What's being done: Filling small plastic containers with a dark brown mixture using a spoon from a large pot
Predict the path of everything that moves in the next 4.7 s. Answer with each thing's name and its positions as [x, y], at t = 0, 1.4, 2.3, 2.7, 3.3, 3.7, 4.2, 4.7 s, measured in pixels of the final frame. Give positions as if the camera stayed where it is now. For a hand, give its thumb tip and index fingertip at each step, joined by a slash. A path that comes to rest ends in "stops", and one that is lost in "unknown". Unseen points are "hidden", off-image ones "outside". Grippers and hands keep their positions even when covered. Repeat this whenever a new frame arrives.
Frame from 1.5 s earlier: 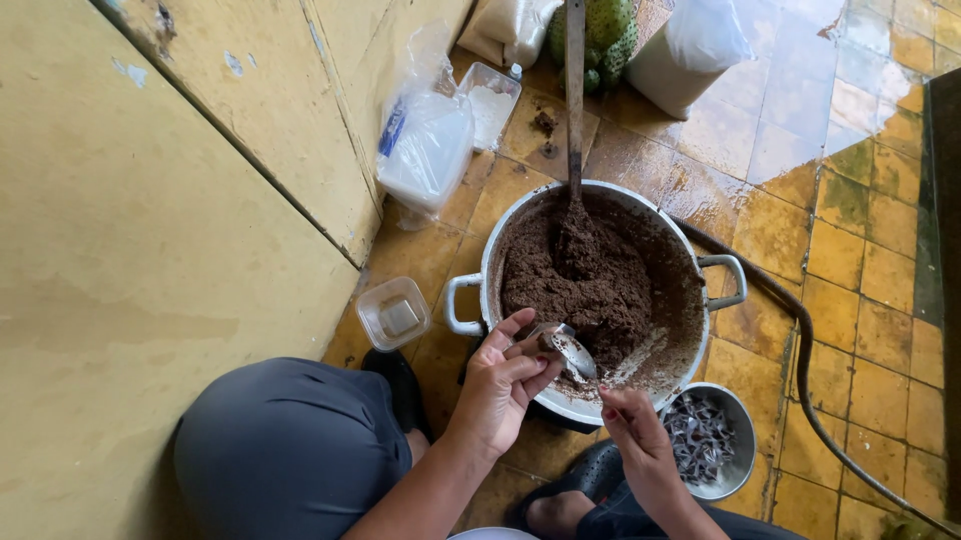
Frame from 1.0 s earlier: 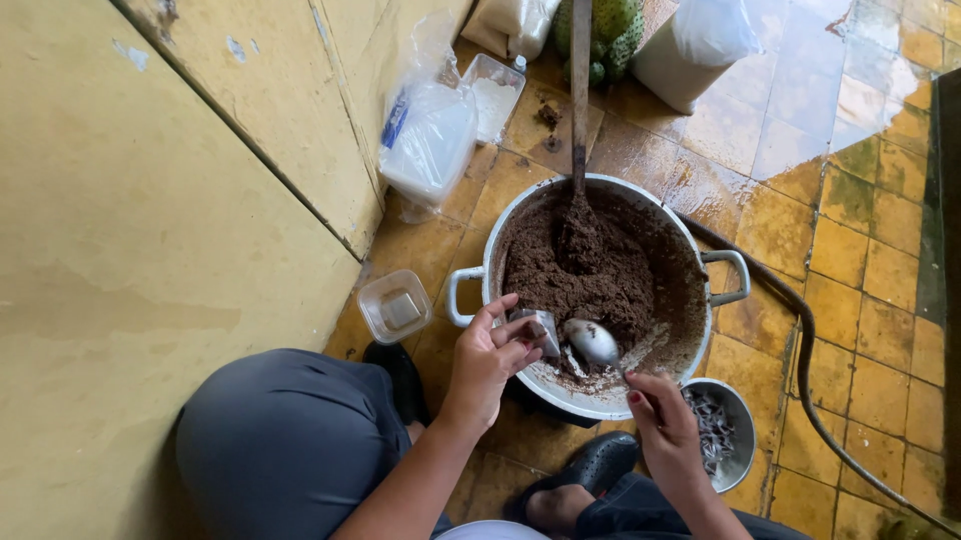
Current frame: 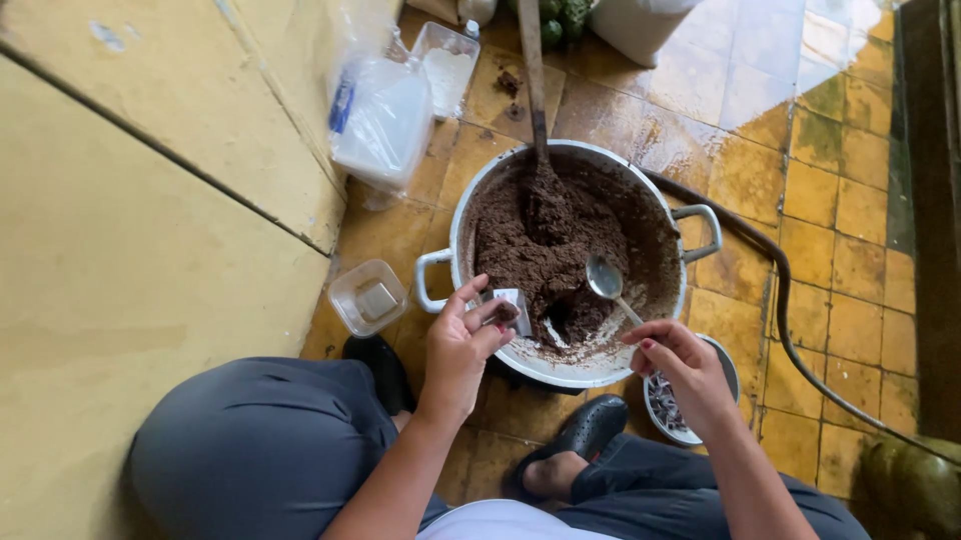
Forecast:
metal spoon: [619, 297] [574, 330] [583, 310] [567, 331] [565, 339] [591, 309] [567, 336] [634, 316]
small clear plastic wrapper: [508, 312] [507, 311] [509, 310] [520, 315] [522, 320] [519, 314] [522, 327] [553, 346]
left hand: [503, 331]/[485, 278] [498, 332]/[483, 277] [501, 328]/[490, 280] [514, 332]/[503, 285] [514, 341]/[506, 286] [507, 333]/[495, 280] [519, 347]/[506, 287] [538, 340]/[538, 311]
right hand: [648, 345]/[635, 333] [601, 349]/[586, 334] [621, 355]/[604, 340] [600, 366]/[586, 346] [594, 369]/[582, 352] [618, 359]/[612, 335] [584, 357]/[576, 338] [570, 358]/[568, 340]

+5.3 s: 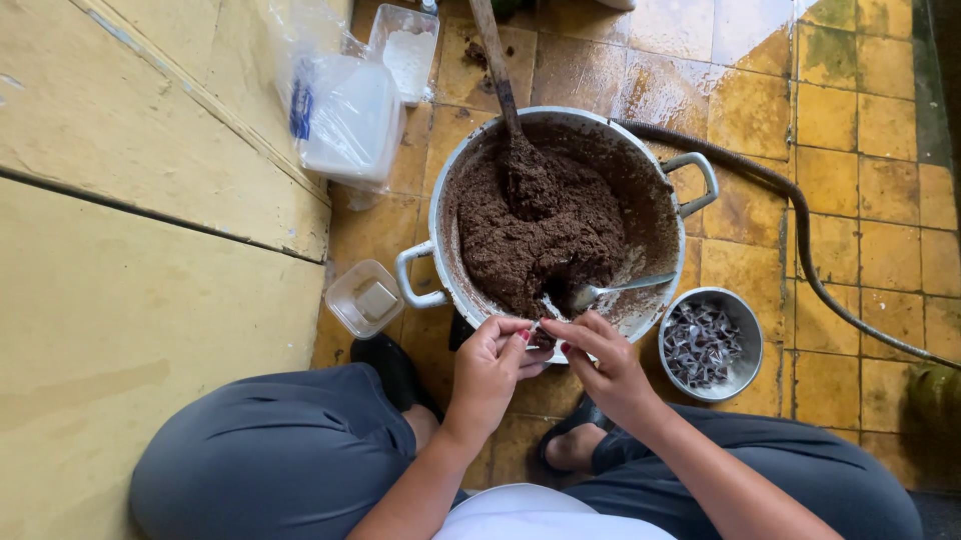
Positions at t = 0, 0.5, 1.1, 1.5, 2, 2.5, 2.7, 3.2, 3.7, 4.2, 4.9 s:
small clear plastic wrapper: [539, 336] [545, 340] [541, 343] [542, 345] [545, 348] [572, 370] [557, 353] [547, 341] [556, 353] [563, 353] [538, 339]
left hand: [522, 331]/[533, 324] [531, 352]/[538, 319] [549, 355]/[552, 334] [549, 355]/[547, 331] [551, 366]/[553, 333] [558, 369]/[557, 356] [544, 353]/[542, 332] [537, 347]/[528, 315] [566, 375]/[563, 332] [557, 363]/[558, 340] [523, 339]/[539, 318]
right hand: [565, 344]/[545, 320] [574, 344]/[547, 317] [577, 365]/[578, 350] [570, 354]/[566, 353] [578, 351]/[570, 351] [586, 351]/[577, 351] [602, 326]/[585, 329] [572, 342]/[569, 335] [578, 347]/[569, 340] [596, 350]/[581, 338] [550, 342]/[523, 311]

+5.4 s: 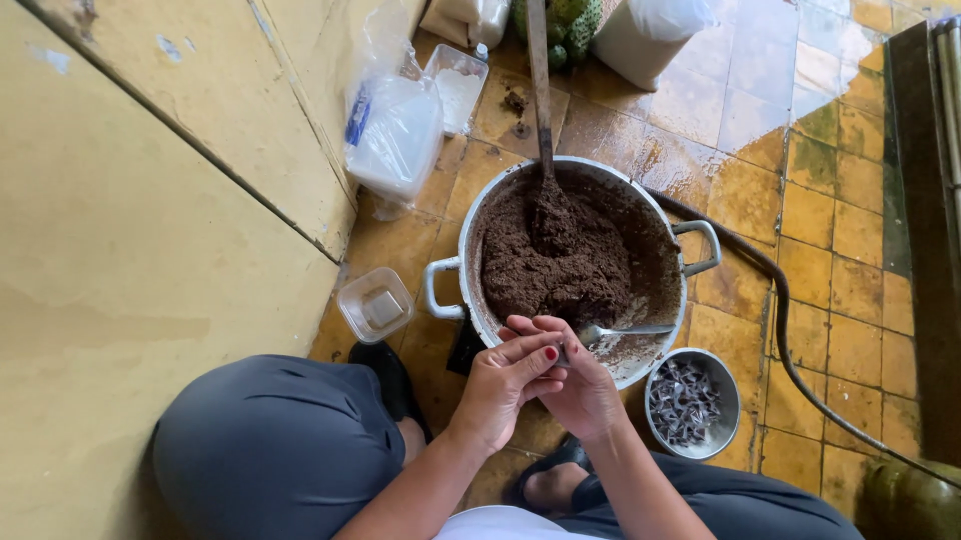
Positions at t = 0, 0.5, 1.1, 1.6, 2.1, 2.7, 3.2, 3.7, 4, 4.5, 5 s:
small clear plastic wrapper: [560, 354] [558, 345] [548, 340] [554, 354] [555, 360] [554, 358] [551, 350] [551, 347] [553, 336] [608, 322] [600, 334]
left hand: [555, 352]/[561, 332] [546, 341]/[550, 324] [536, 335]/[546, 322] [546, 345]/[548, 342] [543, 343]/[548, 343] [544, 344]/[548, 345] [538, 339]/[545, 329] [538, 343]/[545, 328] [544, 337]/[549, 326] [590, 323]/[594, 306] [579, 330]/[587, 316]
right hand: [569, 349]/[539, 323] [578, 342]/[571, 329] [561, 347]/[557, 337] [569, 346]/[564, 340] [567, 355]/[565, 353] [568, 350]/[566, 351] [562, 355]/[555, 346] [560, 360]/[556, 339] [569, 343]/[566, 332] [625, 340]/[619, 326] [617, 350]/[615, 345]

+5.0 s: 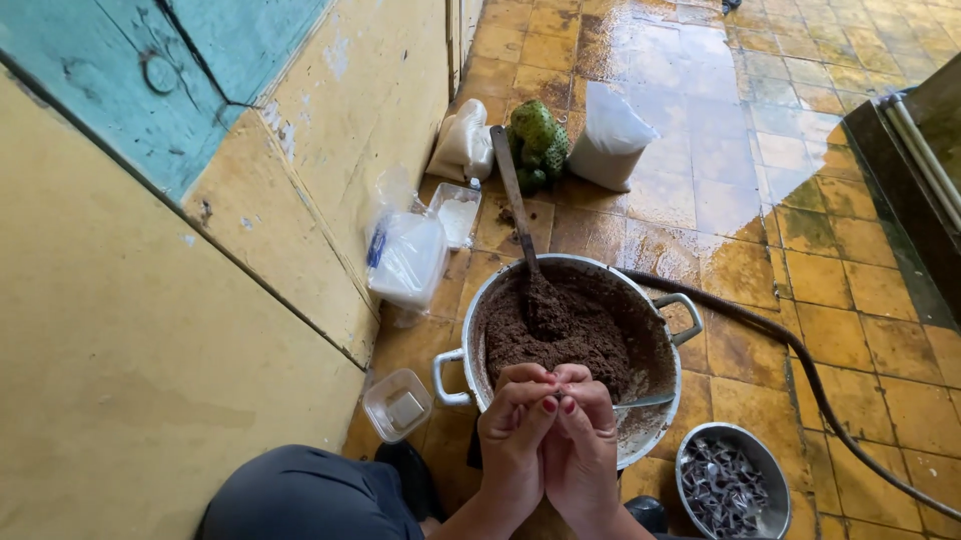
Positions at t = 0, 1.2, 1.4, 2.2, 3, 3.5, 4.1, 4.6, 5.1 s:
metal spoon: [637, 403] [637, 403] [637, 403] [637, 403] [637, 403] [637, 403] [637, 403] [637, 403] [606, 395]
small clear plastic wrapper: [557, 395] [552, 387] [549, 384] [551, 388] [553, 376] [784, 376] [707, 497] hidden hidden
left hand: [544, 395]/[550, 383] [550, 399]/[546, 393] [549, 398]/[545, 392] [547, 400]/[546, 394] [543, 384]/[532, 365] [467, 351]/[460, 334] [379, 367]/[365, 353] [402, 413]/[387, 405] [405, 405]/[400, 407]
right hand: [567, 405]/[565, 400] [561, 395]/[559, 390] [560, 394]/[557, 389] [564, 399]/[561, 391] [569, 378]/[565, 369] [820, 369]/[782, 363] [717, 493]/[718, 491] [783, 457]/[784, 444] [631, 397]/[640, 398]

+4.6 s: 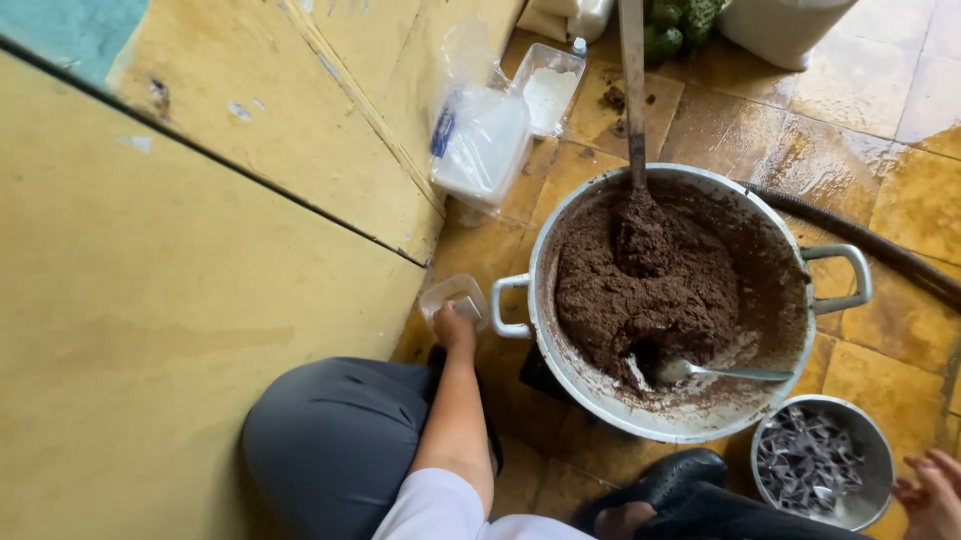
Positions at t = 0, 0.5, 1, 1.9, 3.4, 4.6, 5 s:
metal spoon: [718, 372] [711, 351] [734, 344] [668, 337] [706, 364] [682, 334] [706, 353]
small clear square plastic tub: [453, 303] [457, 306] [457, 308] [458, 318] [458, 318] [468, 317] [467, 314]
left hand: [470, 313]/[456, 301] [474, 306]/[469, 307] [473, 306]/[470, 308] [507, 286]/[509, 281] [479, 276]/[496, 269] [485, 310]/[479, 312] [462, 308]/[466, 303]
right hand: [921, 459]/[929, 444] [744, 368]/[756, 371] [750, 373]/[747, 372] [716, 344]/[695, 326] [744, 394]/[720, 366] [726, 369]/[721, 362] [736, 389]/[728, 366]

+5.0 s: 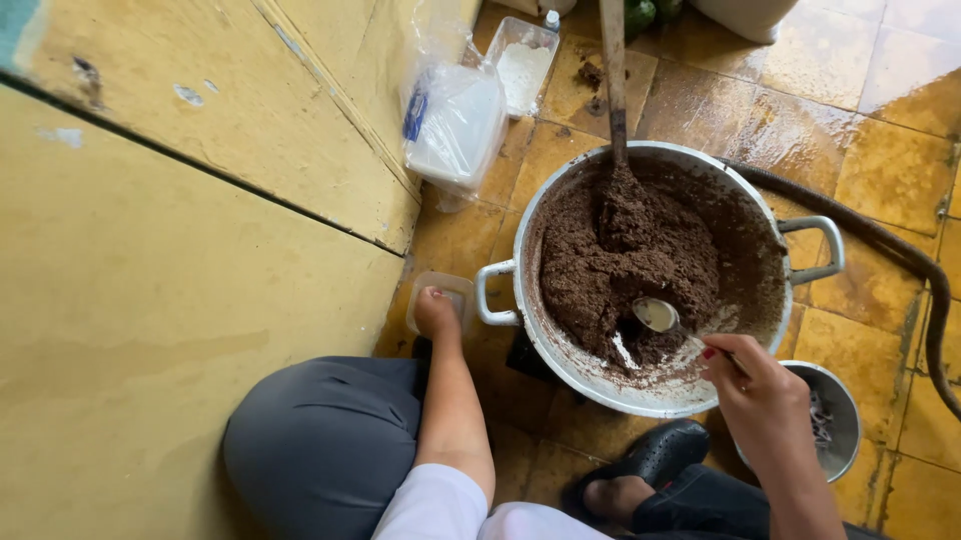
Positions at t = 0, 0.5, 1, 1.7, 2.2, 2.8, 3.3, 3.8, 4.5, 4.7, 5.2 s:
metal spoon: [682, 332] [663, 335] [660, 345] [650, 347] [659, 354] [662, 350] [653, 353] [617, 368] [599, 379] [616, 381] [619, 374]
small clear plastic wrapper: hidden hidden [487, 297] [523, 329] [532, 328] [529, 331] [529, 323] [531, 323] [535, 321] stops
left hand: [436, 297]/[440, 291] [440, 280]/[419, 258] [483, 313]/[474, 279] [518, 336]/[521, 302] [523, 334]/[528, 302] stops
right hand: [711, 364]/[703, 342] [673, 350]/[678, 340] [670, 377]/[657, 366] [673, 368]/[660, 358] [685, 370]/[675, 358] [687, 369]/[677, 355] [680, 381]/[662, 372] [640, 388]/[627, 381] [623, 412]/[606, 403] [630, 402]/[619, 391] [637, 410]/[627, 393]

